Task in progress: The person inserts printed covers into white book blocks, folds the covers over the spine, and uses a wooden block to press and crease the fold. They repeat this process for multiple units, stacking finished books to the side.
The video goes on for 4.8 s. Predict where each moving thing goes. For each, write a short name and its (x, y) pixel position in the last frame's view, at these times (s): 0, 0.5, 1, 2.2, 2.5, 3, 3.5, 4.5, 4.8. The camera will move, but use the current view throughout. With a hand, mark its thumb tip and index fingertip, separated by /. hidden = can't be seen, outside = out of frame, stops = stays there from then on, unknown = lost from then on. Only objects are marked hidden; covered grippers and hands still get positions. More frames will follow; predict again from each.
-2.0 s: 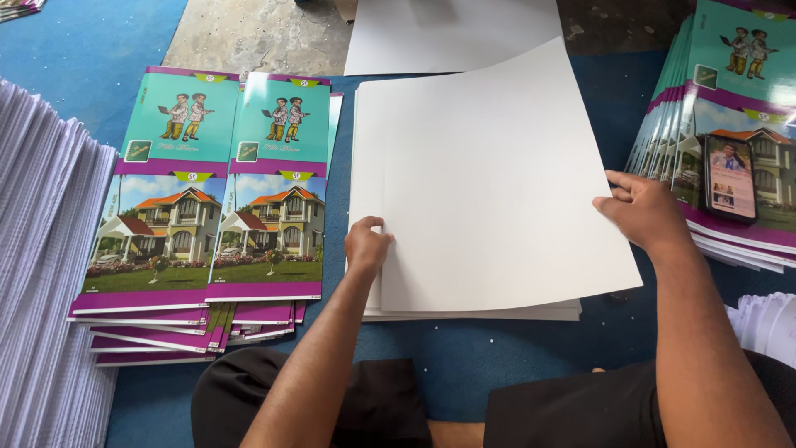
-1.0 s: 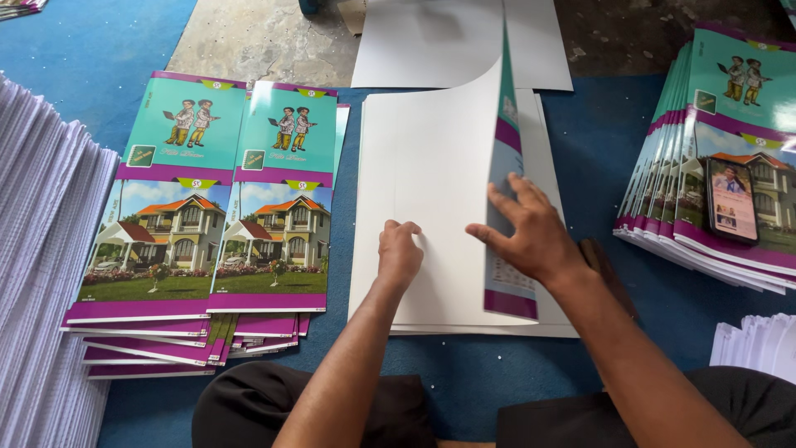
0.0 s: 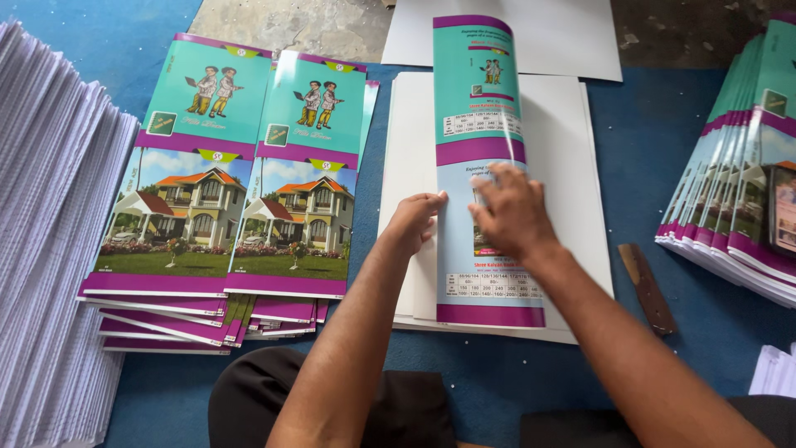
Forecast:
teal and purple printed book cover: (480, 162) (479, 174) (477, 179) (476, 184) (471, 184) (469, 183) (469, 180) (474, 177) (475, 176)
flat dark brown wooden block: (647, 289) (647, 289) (647, 289) (647, 289) (647, 289) (647, 289) (647, 289) (643, 288) (621, 234)
left hand: (444, 194)/(445, 204) (438, 195)/(434, 206) (437, 217)/(408, 199) (429, 213)/(433, 209) (436, 218)/(438, 209) (450, 208)/(464, 192) (448, 235)/(459, 191) (465, 242)/(464, 185) (463, 242)/(464, 184)
right hand: (472, 207)/(476, 178) (472, 188)/(496, 147) (465, 198)/(490, 156) (463, 197)/(484, 160) (475, 190)/(491, 146) (470, 199)/(485, 160) (469, 199)/(485, 161) (630, 285)/(648, 275) (610, 242)/(618, 236)

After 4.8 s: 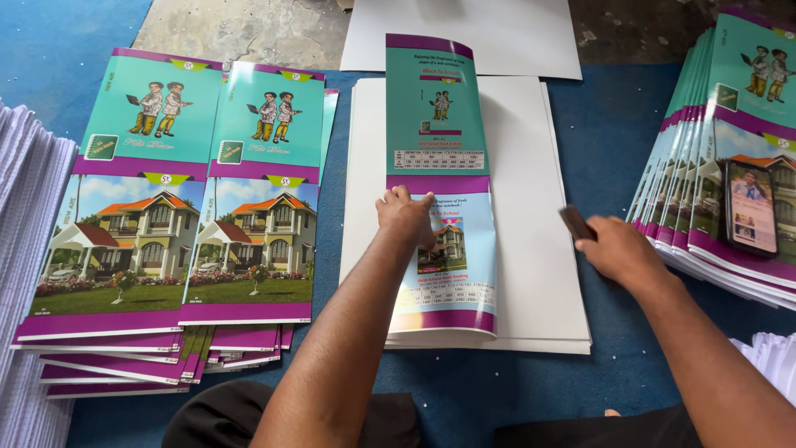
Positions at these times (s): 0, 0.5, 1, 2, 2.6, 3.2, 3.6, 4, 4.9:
flat dark brown wooden block: (590, 238) (484, 226) (477, 170) (465, 52) (468, 67) (482, 132) (496, 182) (523, 245) (576, 373)
left hand: (434, 255)/(432, 195) (431, 253)/(431, 195) (434, 253)/(431, 194) (434, 249)/(430, 194) (429, 249)/(430, 192) (433, 243)/(432, 193) (438, 243)/(433, 190) (436, 241)/(430, 187) (434, 223)/(424, 198)
right hand: (579, 245)/(587, 239) (495, 240)/(471, 218) (488, 194)/(470, 178) (484, 91)/(482, 71) (487, 108)/(482, 88) (483, 174)/(475, 154) (491, 210)/(478, 189) (501, 253)/(483, 233) (528, 324)/(495, 315)

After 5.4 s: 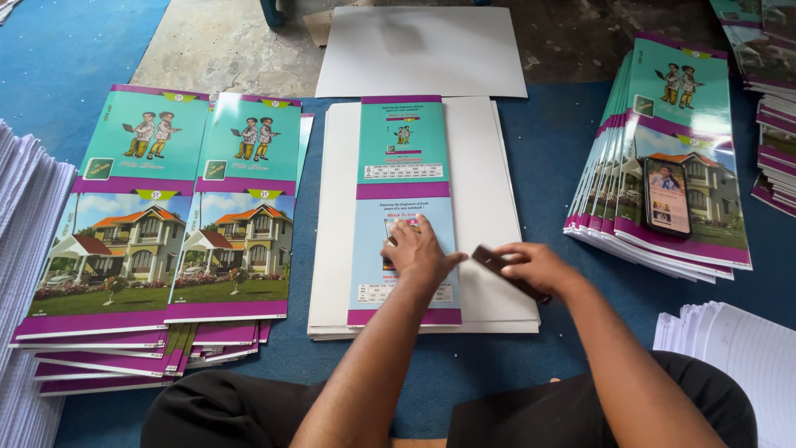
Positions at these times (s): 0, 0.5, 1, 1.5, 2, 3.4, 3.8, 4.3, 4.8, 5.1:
teal and purple printed book cover: (404, 199) (388, 188) (370, 150) (305, 152) (245, 185) (249, 193) stops
teal and purple printed book cover: (483, 205) (483, 205) (483, 205) (483, 205) (483, 205) (483, 205) (419, 204) (415, 206) (415, 203) (418, 197)
flat dark brown wooden block: (507, 271) (546, 238) (581, 272) stops
left hand: (463, 260)/(416, 217) (431, 240)/(417, 205) (387, 201)/(377, 173) (267, 170)/(253, 141) (193, 219)/(204, 214) (335, 250)/(326, 256) (333, 246)/(324, 250) (329, 248)/(317, 254) (329, 240)/(325, 243) (332, 245)/(323, 247)
right hand: (505, 273)/(493, 251) (551, 250)/(557, 228) (514, 261)/(537, 234) (514, 261)/(534, 241) (499, 260)/(532, 242) (502, 251)/(532, 238) (501, 249)/(531, 238) (499, 254)/(521, 248) (511, 232)/(527, 233) (520, 230)/(527, 233)

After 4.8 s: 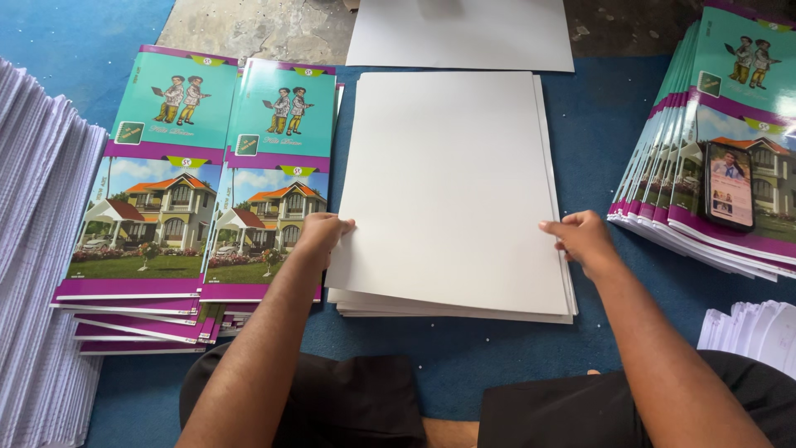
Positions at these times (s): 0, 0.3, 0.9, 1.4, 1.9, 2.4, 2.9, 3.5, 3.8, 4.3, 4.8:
teal and purple printed book cover: (448, 187) (451, 181) (473, 188) (472, 184) (472, 184) (453, 159) (438, 162) (435, 170) (435, 173) stops
left hand: (353, 222)/(348, 225) (356, 227)/(346, 229) (376, 221)/(367, 206) (397, 220)/(391, 210) (400, 222)/(406, 201) (416, 177)/(415, 195) (416, 184)/(410, 197) (410, 200)/(385, 197) (409, 210)/(383, 199) (404, 208)/(383, 198) (394, 205)/(385, 198)
right hand: (542, 221)/(558, 224) (552, 220)/(558, 224) (587, 209)/(596, 192) (571, 173)/(581, 162) (472, 208)/(492, 177) (426, 223)/(427, 197) (440, 178)/(458, 141) (433, 186)/(458, 144) (431, 192)/(456, 149) stops

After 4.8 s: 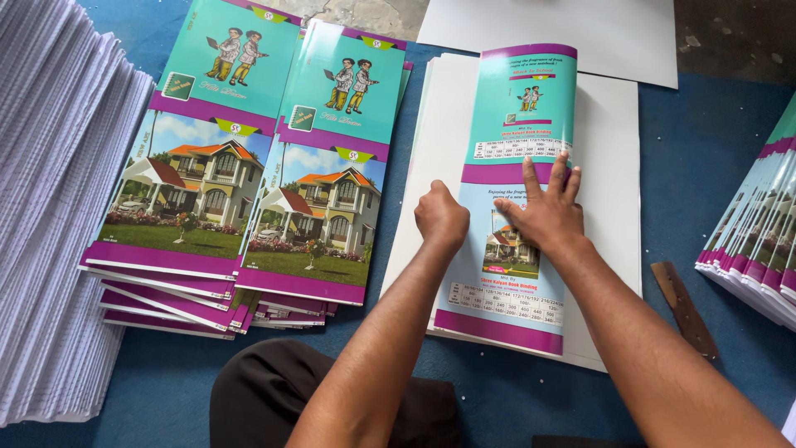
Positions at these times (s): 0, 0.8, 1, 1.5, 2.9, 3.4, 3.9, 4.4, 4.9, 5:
flat dark brown wooden block: (684, 310) (684, 310) (684, 310) (684, 310) (666, 305) (602, 234) (550, 228) (555, 170) (558, 126) (558, 116)
left hand: (453, 207)/(444, 198) (490, 205)/(491, 193) (496, 205)/(511, 172) (497, 233)/(511, 180) (504, 253)/(513, 176) (505, 253)/(512, 177) (502, 254)/(510, 177) (503, 255)/(501, 170) stops
right hand: (493, 204)/(529, 158) (511, 195)/(529, 158) (509, 195)/(542, 152) (508, 198)/(537, 163) (666, 306)/(679, 297) (613, 239)/(603, 216) (570, 240)/(545, 211) (565, 181)/(553, 157) (570, 134)/(557, 111) (570, 126)/(559, 102)

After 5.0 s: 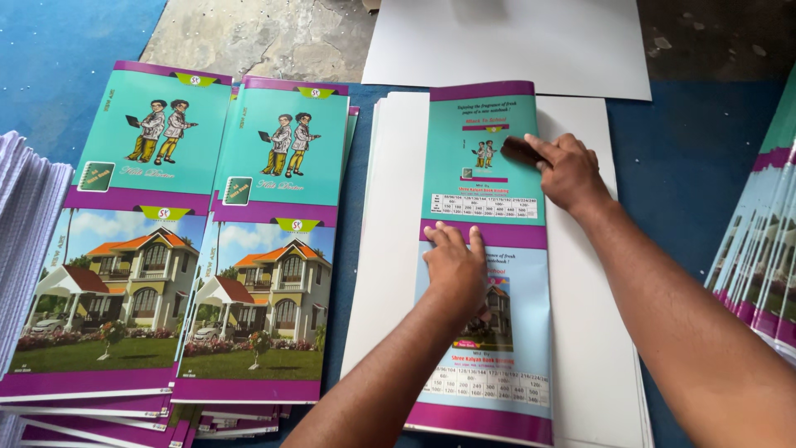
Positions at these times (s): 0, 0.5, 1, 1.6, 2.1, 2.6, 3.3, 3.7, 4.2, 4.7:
flat dark brown wooden block: (530, 154) (529, 117) (529, 92) (528, 116) (535, 173) (541, 232) (550, 309) (555, 351) (564, 425) outside
left hand: (483, 320)/(472, 226) (482, 321)/(471, 226) (480, 319)/(468, 225) (479, 313)/(467, 224) (486, 314)/(473, 225) (484, 299)/(471, 232) (482, 244)/(442, 232) (484, 249)/(447, 230) (494, 277)/(455, 233) (491, 297)/(483, 277)
right hand: (543, 166)/(528, 141) (540, 129)/(534, 103) (539, 108)/(538, 81) (536, 128)/(530, 101) (540, 183)/(529, 157) (547, 238)/(530, 211) (556, 308)/(530, 279) (565, 347)/(532, 318) (576, 408)/(532, 384) (592, 438)/(537, 416)

